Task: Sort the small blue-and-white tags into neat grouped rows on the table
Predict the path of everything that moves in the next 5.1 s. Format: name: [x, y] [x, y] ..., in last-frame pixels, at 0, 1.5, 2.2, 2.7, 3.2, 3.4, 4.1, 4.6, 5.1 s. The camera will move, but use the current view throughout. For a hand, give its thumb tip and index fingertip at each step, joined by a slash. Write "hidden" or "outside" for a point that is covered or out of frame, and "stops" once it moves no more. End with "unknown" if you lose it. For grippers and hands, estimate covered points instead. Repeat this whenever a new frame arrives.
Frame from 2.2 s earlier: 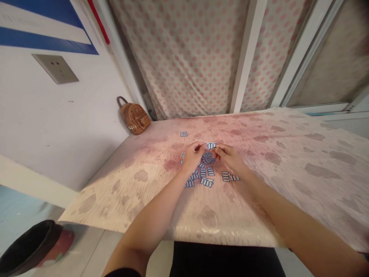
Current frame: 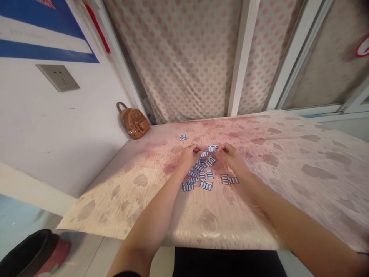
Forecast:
left hand: [201, 153]/[202, 152] [211, 151]/[208, 156] [212, 153]/[210, 156] [207, 162]/[204, 161] [207, 162]/[207, 161] [205, 156]/[206, 156] [210, 151]/[210, 153] stops

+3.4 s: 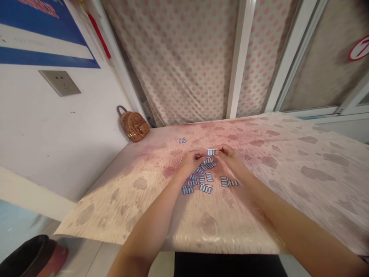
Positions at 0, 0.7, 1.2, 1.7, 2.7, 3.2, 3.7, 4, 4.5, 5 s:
left hand: [205, 159]/[206, 158] [209, 153]/[209, 155] [212, 155]/[211, 158] [210, 155]/[210, 158] [208, 157]/[207, 160] [204, 168]/[202, 166] [203, 154]/[204, 154] [205, 152]/[206, 152] [207, 153]/[208, 156] [208, 154]/[209, 156]

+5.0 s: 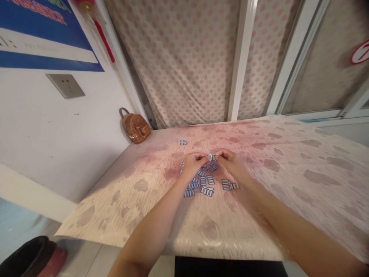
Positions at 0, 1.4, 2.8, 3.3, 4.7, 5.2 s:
stack of blue-and-white tags: [213, 157] [220, 149] [209, 155] [210, 156] [211, 155] [214, 157]
left hand: [210, 156]/[211, 158] [179, 159]/[180, 160] [207, 155]/[204, 158] [207, 156]/[208, 157] [207, 155]/[206, 157] [210, 155]/[210, 156]
right hand: [215, 156]/[216, 159] [222, 150]/[224, 154] [213, 156]/[215, 159] [214, 156]/[215, 159] [211, 158]/[209, 152] [215, 152]/[214, 155]

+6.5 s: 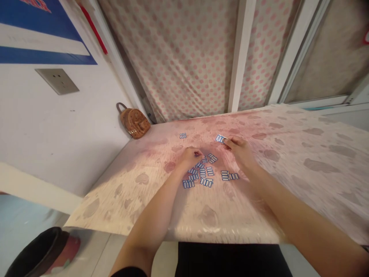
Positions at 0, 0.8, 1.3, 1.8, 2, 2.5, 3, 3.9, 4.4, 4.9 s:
stack of blue-and-white tags: [221, 139] [221, 138] [220, 139] [217, 139] [213, 143] [211, 146] [211, 147] [210, 146] [212, 147] [214, 148]
small blue-and-white striped tag: [225, 175] [225, 175] [226, 176] [208, 149] [208, 148] hidden hidden hidden hidden hidden
left hand: [202, 157]/[202, 158] [224, 174]/[224, 168] [227, 176]/[224, 172] [206, 149]/[205, 149] [206, 146]/[206, 147] [206, 146]/[208, 147] [207, 147]/[209, 147] stops
right hand: [223, 139]/[224, 143] [222, 138]/[225, 143] [223, 138]/[224, 144] [220, 140]/[221, 144] [217, 144]/[217, 147] [216, 146]/[216, 146] [215, 147]/[217, 147] [214, 148]/[215, 145] [214, 151]/[208, 144] [212, 151]/[207, 145]

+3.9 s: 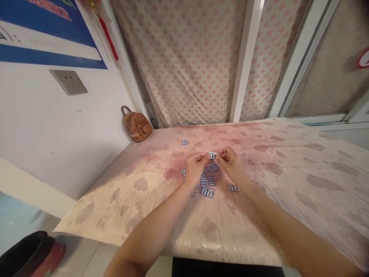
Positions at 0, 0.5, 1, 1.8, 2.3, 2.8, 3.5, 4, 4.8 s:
right hand: [216, 157]/[218, 154] [216, 160]/[210, 153] [214, 160]/[209, 154] [216, 156]/[214, 161] [217, 154]/[215, 160] [216, 154]/[215, 161] [217, 156]/[215, 161] [217, 157]/[216, 161] [214, 161]/[210, 148]

